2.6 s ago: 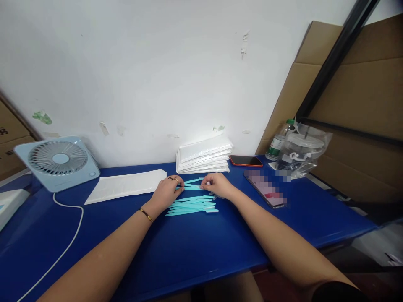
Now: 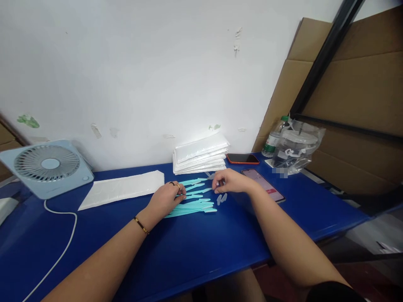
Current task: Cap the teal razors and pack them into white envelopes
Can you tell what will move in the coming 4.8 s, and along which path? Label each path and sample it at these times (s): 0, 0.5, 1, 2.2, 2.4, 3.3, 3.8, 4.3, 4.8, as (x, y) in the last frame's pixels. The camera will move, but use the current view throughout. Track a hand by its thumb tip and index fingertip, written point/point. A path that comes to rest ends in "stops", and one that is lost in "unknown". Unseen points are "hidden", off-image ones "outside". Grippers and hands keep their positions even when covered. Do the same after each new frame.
left hand: (185, 196)/(184, 196) (186, 196)/(184, 198) (189, 194)/(186, 193) (191, 196)/(186, 199) (190, 195)/(185, 198) (193, 204)/(190, 206) (190, 201)/(186, 205) (190, 201)/(186, 203) (187, 200)/(185, 201)
right hand: (215, 193)/(213, 190) (211, 192)/(206, 191) (202, 191)/(198, 190) (214, 196)/(211, 194) (214, 197)/(210, 194) (224, 184)/(217, 184) (220, 190)/(214, 187) (218, 197)/(218, 193) (216, 194)/(214, 195)

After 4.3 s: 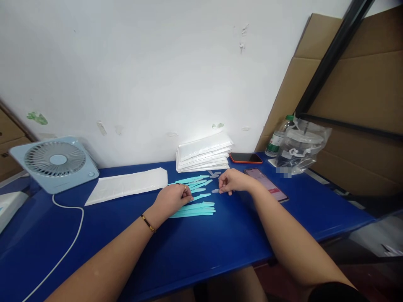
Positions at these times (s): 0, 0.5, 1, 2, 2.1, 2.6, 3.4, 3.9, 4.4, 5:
left hand: (193, 198)/(189, 201) (191, 197)/(188, 198) (191, 190)/(190, 189) (189, 185)/(187, 186) (189, 184)/(186, 187) (189, 184)/(186, 187) (195, 203)/(194, 199) (191, 190)/(188, 192) (188, 186)/(185, 189) (190, 191)/(188, 189)
right hand: (221, 195)/(221, 191) (220, 192)/(217, 193) (213, 184)/(209, 186) (214, 166)/(214, 168) (212, 168)/(213, 170) (211, 169)/(212, 170) (226, 180)/(220, 178) (216, 178)/(214, 177) (212, 176)/(210, 176) (222, 169)/(218, 169)

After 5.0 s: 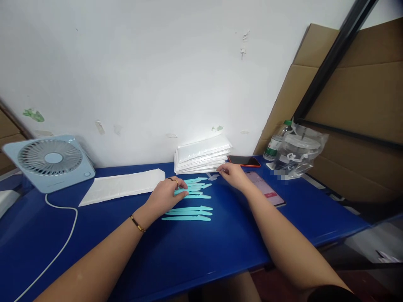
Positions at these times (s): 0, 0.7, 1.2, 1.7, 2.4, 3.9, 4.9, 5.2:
teal razor: (187, 218) (187, 218) (187, 218) (187, 218) (187, 218) (187, 218) (188, 191) (187, 185)
teal razor: (188, 213) (188, 213) (188, 213) (188, 213) (188, 213) (188, 182) hidden hidden
teal razor: (190, 209) (187, 185) (187, 184) (186, 182) (187, 182) hidden hidden hidden
left hand: (188, 194)/(186, 191) (185, 191)/(181, 194) (184, 191)/(180, 193) (184, 185)/(180, 189) (184, 186)/(182, 189) (184, 190)/(182, 193) (189, 192)/(186, 194) (188, 188)/(184, 191)
right hand: (221, 172)/(217, 172) (211, 181)/(209, 181) (209, 182)/(208, 181) (210, 181)/(209, 179) (206, 184)/(205, 184) (206, 186)/(203, 185) (214, 173)/(213, 171) (211, 172)/(212, 173)

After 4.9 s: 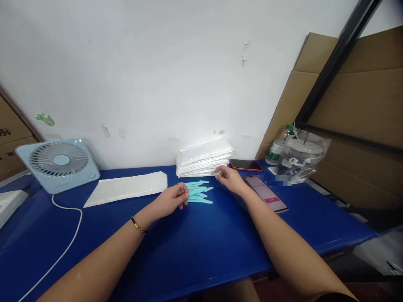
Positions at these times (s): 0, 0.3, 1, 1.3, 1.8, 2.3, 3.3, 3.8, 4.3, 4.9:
white padded envelope: (126, 187) (126, 187) (126, 187) (126, 187) (126, 187) (126, 187) (126, 187) (126, 187) (125, 190) (168, 204)
bunch of teal razors: (196, 192) (196, 192) (196, 192) (196, 192) (193, 193) (195, 194) (204, 206) (218, 206) (219, 182) (218, 190)
teal razor: (190, 194) (189, 188) (189, 186) (190, 185) hidden hidden hidden hidden hidden hidden
clear plastic razor cap: (217, 174) (210, 178) (205, 180) (200, 181) hidden hidden hidden hidden hidden hidden
left hand: (190, 195)/(187, 197) (190, 191)/(186, 194) (188, 188)/(185, 191) (190, 190)/(187, 193) (190, 201)/(189, 187) (189, 200)/(189, 197) (219, 224)/(205, 223) (224, 252)/(205, 233) (143, 201)/(152, 176) (176, 182)/(180, 173)
right hand: (216, 177)/(215, 174) (213, 176)/(214, 177) (208, 173)/(211, 182) (200, 181)/(205, 187) (201, 206)/(197, 181) (206, 197)/(199, 190) (195, 209)/(196, 207) (218, 210)/(208, 201) (206, 174)/(214, 177) (201, 189)/(200, 180)

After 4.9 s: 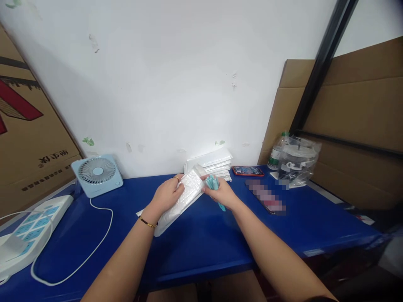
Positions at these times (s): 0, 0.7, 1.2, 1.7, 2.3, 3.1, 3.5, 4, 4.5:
white padded envelope: (178, 200) (190, 198) (180, 203) (178, 211) (178, 211) (175, 213) (177, 211) (180, 209) (176, 209)
bunch of teal razors: (215, 189) (232, 179) (208, 184) hidden hidden hidden hidden hidden hidden
left hand: (184, 185)/(187, 178) (195, 203)/(201, 182) (201, 198)/(202, 180) (202, 216)/(200, 198) (202, 226)/(199, 195) (202, 226)/(199, 196) (193, 229)/(205, 206) (193, 239)/(188, 236) (186, 223)/(181, 235)
right hand: (203, 189)/(203, 183) (235, 163)/(238, 169) (200, 182)/(199, 173) (208, 177)/(200, 177) (211, 181)/(200, 185) (210, 183)/(203, 182) (222, 210)/(206, 209) (202, 227)/(200, 227) (193, 239)/(187, 230)

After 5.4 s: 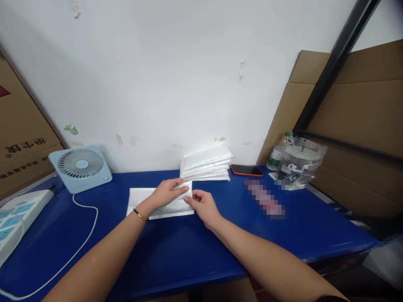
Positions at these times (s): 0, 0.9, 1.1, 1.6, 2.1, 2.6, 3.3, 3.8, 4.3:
white padded envelope: (161, 201) (153, 174) (150, 176) stops
white padded envelope: (206, 156) (206, 156) (205, 154) (208, 181) (190, 173) (185, 168) (150, 179) (91, 179) (113, 210)
bunch of teal razors: hidden hidden hidden hidden hidden (215, 194) (196, 204) (195, 208) (199, 207)
left hand: (187, 187)/(186, 187) (174, 175)/(175, 166) (183, 174)/(178, 162) (194, 201)/(195, 166) (179, 177)/(190, 164) (190, 165)/(197, 166) (165, 183)/(167, 179) (114, 179)/(113, 171) (194, 232)/(188, 193)
right hand: (186, 197)/(185, 198) (233, 152)/(236, 151) (227, 148)/(230, 151) (225, 180)/(231, 181) (233, 172)/(221, 174) (217, 178)/(211, 184) (209, 190)/(212, 195) (209, 190)/(208, 188) (218, 231)/(205, 187)

